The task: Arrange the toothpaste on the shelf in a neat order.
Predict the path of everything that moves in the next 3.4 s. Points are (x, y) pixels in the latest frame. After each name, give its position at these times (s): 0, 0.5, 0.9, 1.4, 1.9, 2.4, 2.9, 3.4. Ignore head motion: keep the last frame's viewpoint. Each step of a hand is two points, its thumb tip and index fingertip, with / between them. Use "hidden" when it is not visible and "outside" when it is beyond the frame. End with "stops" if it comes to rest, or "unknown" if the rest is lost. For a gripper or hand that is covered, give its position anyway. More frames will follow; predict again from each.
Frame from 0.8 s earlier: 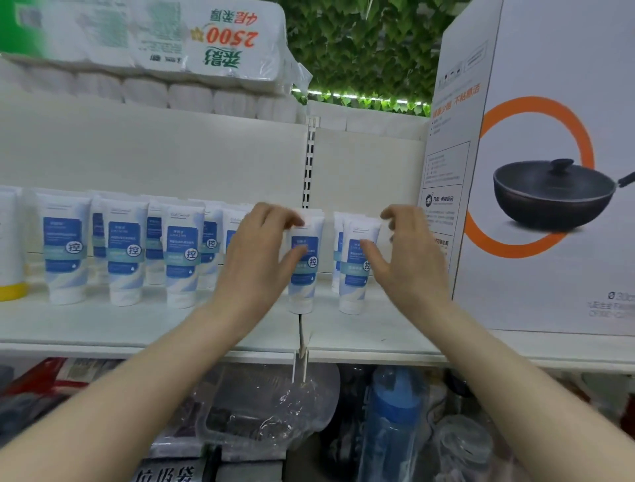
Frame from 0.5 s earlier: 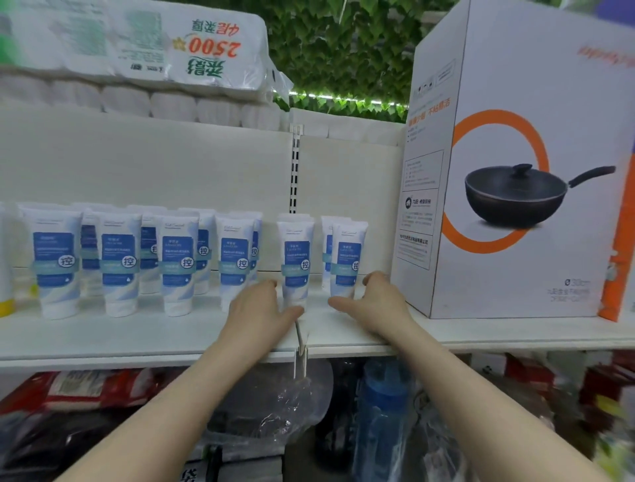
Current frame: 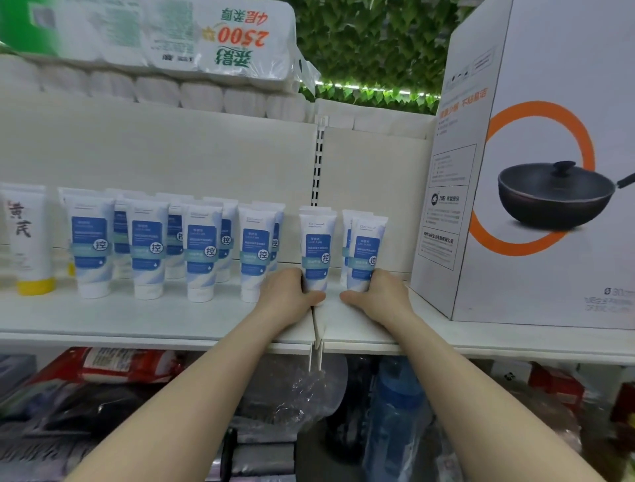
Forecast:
white and blue tube: (201, 252) (201, 252) (201, 252) (204, 245) (204, 247) (196, 235) stops
white and blue tube: (91, 245) (91, 245) (91, 245) (91, 245) (91, 245) (88, 241) (95, 237) (64, 241)
left hand: (323, 291)/(306, 289) (323, 294)/(305, 294) (222, 281)/(204, 257) (206, 282)/(192, 272) (206, 280)/(188, 278) (92, 282)/(66, 254) (106, 275)/(83, 271) (29, 263)/(20, 255)
right hand: (342, 292)/(362, 284) (341, 295)/(373, 279) (294, 265)/(300, 263) (232, 275)/(266, 272) (242, 277)/(266, 274) (141, 246)/(142, 216) (118, 226)/(142, 192) (101, 211)/(100, 182)

